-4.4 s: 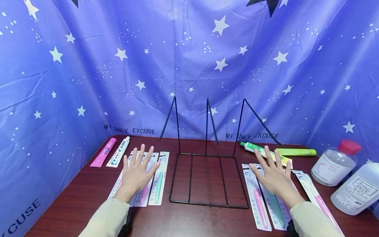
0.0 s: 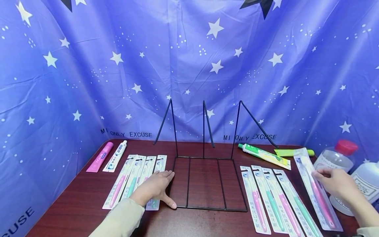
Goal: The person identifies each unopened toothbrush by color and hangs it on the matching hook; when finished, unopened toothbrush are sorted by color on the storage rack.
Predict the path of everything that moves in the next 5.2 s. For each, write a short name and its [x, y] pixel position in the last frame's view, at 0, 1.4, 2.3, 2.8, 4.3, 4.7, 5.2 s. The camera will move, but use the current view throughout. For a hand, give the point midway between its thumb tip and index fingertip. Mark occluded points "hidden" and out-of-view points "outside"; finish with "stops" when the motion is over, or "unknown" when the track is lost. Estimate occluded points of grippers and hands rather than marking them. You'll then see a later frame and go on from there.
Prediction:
packaged pink toothbrush: [317, 190] [284, 176] [261, 163] [249, 145] [238, 127] stops
right hand: [319, 173] [297, 176] [272, 160] [259, 142] [247, 124] [251, 122] [289, 148]

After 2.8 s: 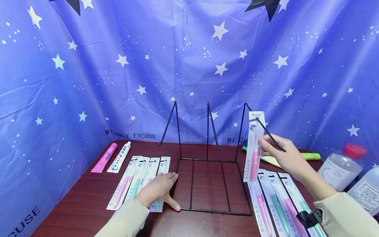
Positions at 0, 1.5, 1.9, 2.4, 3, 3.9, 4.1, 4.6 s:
packaged pink toothbrush: [254, 147] [242, 129] stops
packaged green toothbrush: [301, 204] [301, 204] [301, 204] [301, 204] [301, 204] [302, 205] [304, 204] [310, 201]
right hand: [264, 145] [251, 127] [256, 124] [294, 151] [306, 190] [299, 195] unknown

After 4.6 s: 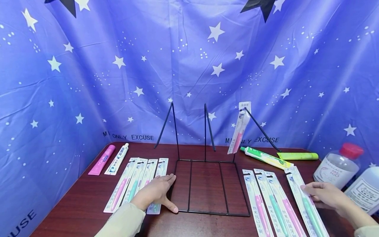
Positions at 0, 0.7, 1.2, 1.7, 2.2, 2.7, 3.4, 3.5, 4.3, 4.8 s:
packaged green toothbrush: [306, 201] [290, 189] [247, 184] [231, 182] [218, 184] [213, 171] [205, 142] [205, 140] [204, 132] [203, 129]
right hand: [305, 192] [292, 174] [254, 174] [244, 177] [229, 178] [222, 163] [212, 135] [211, 133] [210, 126] [215, 124]

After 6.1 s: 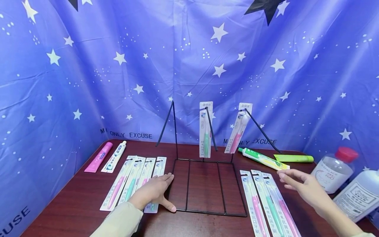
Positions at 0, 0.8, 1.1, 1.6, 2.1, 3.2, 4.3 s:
packaged pink toothbrush: [281, 205] [285, 206] [285, 205] [285, 203] [290, 199] [297, 185] [268, 174]
right hand: [285, 175] [281, 197] [281, 197] [283, 195] [290, 189] [305, 182] [277, 169]

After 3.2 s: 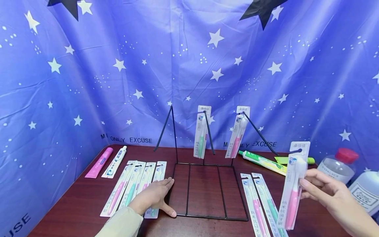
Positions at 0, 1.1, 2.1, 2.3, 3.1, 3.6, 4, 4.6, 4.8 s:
packaged pink toothbrush: [294, 186] [266, 175] [242, 144] [240, 142] [239, 137] stops
right hand: [305, 183] [276, 170] [251, 140] [249, 138] [259, 144] [275, 177] [273, 190] [268, 194] [268, 194]

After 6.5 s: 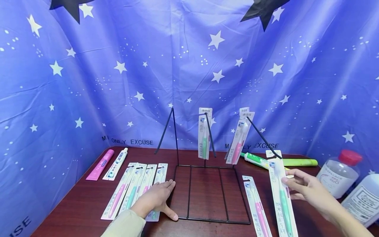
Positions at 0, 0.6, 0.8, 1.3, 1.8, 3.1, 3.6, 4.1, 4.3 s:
packaged green toothbrush: [282, 195] [249, 192] [243, 188] [225, 189] [217, 184] [203, 143] [203, 140] stops
right hand: [286, 179] [257, 181] [253, 181] [235, 184] [225, 176] [210, 137] [210, 135] [219, 137] [227, 146]

